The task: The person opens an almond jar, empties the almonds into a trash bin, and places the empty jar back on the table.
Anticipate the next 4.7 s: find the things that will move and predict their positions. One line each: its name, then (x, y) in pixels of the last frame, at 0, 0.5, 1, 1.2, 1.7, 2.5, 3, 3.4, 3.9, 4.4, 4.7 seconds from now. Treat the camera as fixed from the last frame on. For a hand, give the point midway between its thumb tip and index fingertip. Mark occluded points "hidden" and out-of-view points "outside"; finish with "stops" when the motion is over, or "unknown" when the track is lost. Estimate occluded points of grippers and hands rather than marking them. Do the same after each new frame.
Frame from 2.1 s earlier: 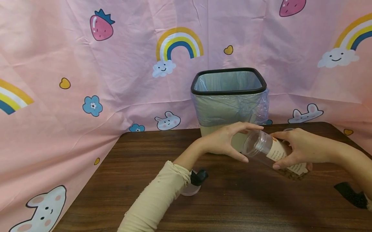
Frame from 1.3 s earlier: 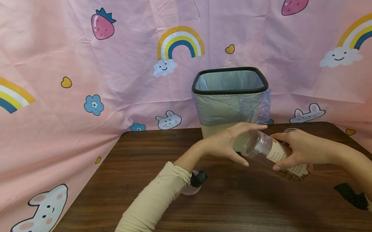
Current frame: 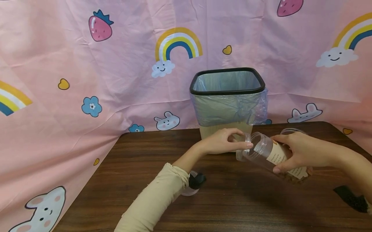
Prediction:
clear labeled almond jar: (278, 157) (278, 158) (278, 159) (277, 159) (276, 159) (277, 160) (278, 160) (281, 150) (287, 131) (293, 103) (294, 88)
clear round jar lid: (245, 146) (232, 161) (232, 169) (233, 170) (231, 174) (223, 177) stops
left hand: (241, 140) (229, 157) (229, 167) (229, 167) (226, 169) (214, 176) (214, 176) (212, 171) (208, 148) (203, 115) (199, 99)
right hand: (265, 153) (267, 153) (266, 154) (265, 154) (265, 154) (265, 155) (266, 155) (269, 148) (277, 133) (281, 104) (280, 89)

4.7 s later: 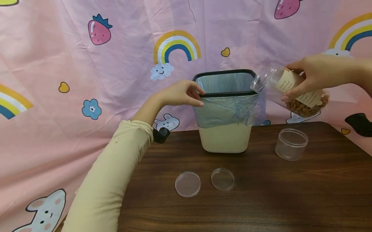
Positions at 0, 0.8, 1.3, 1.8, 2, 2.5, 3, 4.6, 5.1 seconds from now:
clear labeled almond jar: (291, 89) (285, 74) (284, 70) (280, 65) (279, 64) (276, 62) (273, 58) (265, 55) (266, 48)
left hand: (197, 101) (189, 92) stops
right hand: (278, 90) (271, 73) (269, 71) (267, 68) (266, 66) (263, 65) (259, 65) (253, 65) (254, 58)

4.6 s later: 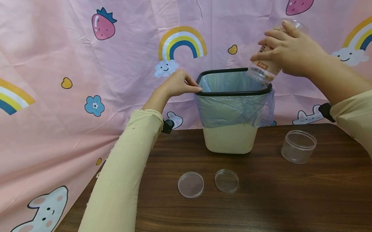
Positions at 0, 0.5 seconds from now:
clear labeled almond jar: (276, 52) (278, 44)
right hand: (263, 62) (265, 55)

